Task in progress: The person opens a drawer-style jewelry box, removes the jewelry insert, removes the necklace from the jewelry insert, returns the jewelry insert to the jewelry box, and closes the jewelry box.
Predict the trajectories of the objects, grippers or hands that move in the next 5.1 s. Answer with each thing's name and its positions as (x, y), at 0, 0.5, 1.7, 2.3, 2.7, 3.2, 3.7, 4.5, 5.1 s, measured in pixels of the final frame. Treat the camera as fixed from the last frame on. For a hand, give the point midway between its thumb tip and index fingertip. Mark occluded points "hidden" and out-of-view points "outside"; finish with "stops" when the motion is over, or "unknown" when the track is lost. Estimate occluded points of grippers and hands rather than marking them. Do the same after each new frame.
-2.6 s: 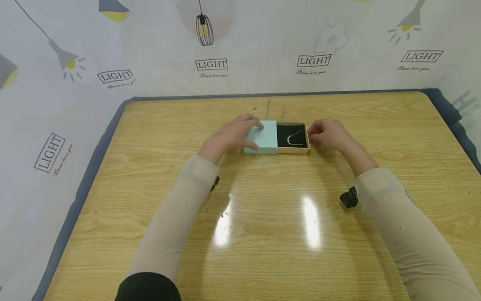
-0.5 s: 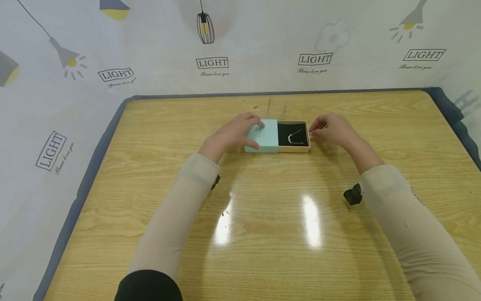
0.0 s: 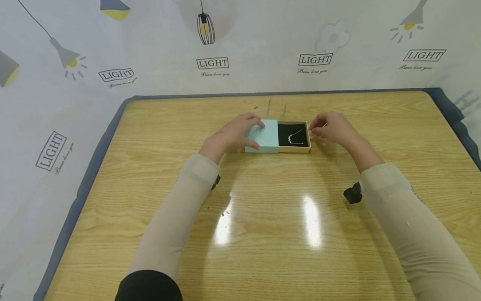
right hand: (309, 131) (307, 128) (296, 127) (290, 128) (288, 129) (286, 130) (284, 131) stops

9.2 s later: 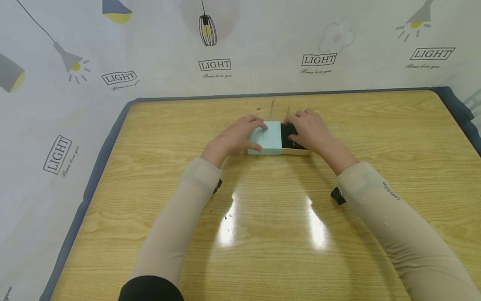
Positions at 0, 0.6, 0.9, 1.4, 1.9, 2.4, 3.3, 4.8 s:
silver necklace: (295, 143) (295, 142) (296, 141) (298, 141) (298, 140) (299, 139) (299, 138) (299, 134)
right hand: (285, 132) (286, 132) (287, 130) (295, 127) (296, 127) (297, 124) (299, 121) (300, 116)

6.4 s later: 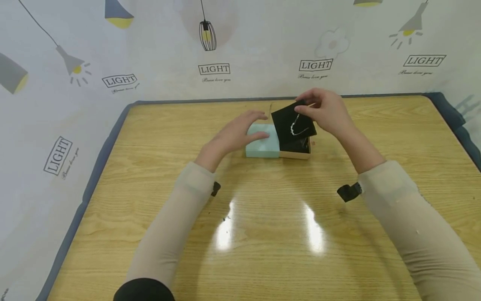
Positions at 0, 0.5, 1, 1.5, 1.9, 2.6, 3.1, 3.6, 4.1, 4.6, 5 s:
black square jewelry insert: (294, 122) (292, 119) (291, 119) (287, 122) (283, 130) (278, 148) (273, 155) (270, 159) (269, 163) stops
silver necklace: (295, 127) (294, 126) (294, 125) (291, 127) (288, 135) (283, 151) (278, 158) (274, 165) (273, 168) stops
left hand: (268, 127) (273, 115) (278, 113) (275, 108) (273, 112) (272, 131) (269, 138) (267, 144) (267, 148) stops
right hand: (294, 107) (289, 103) (285, 100) (279, 99) (274, 106) (269, 125) (276, 132) (280, 143) stops

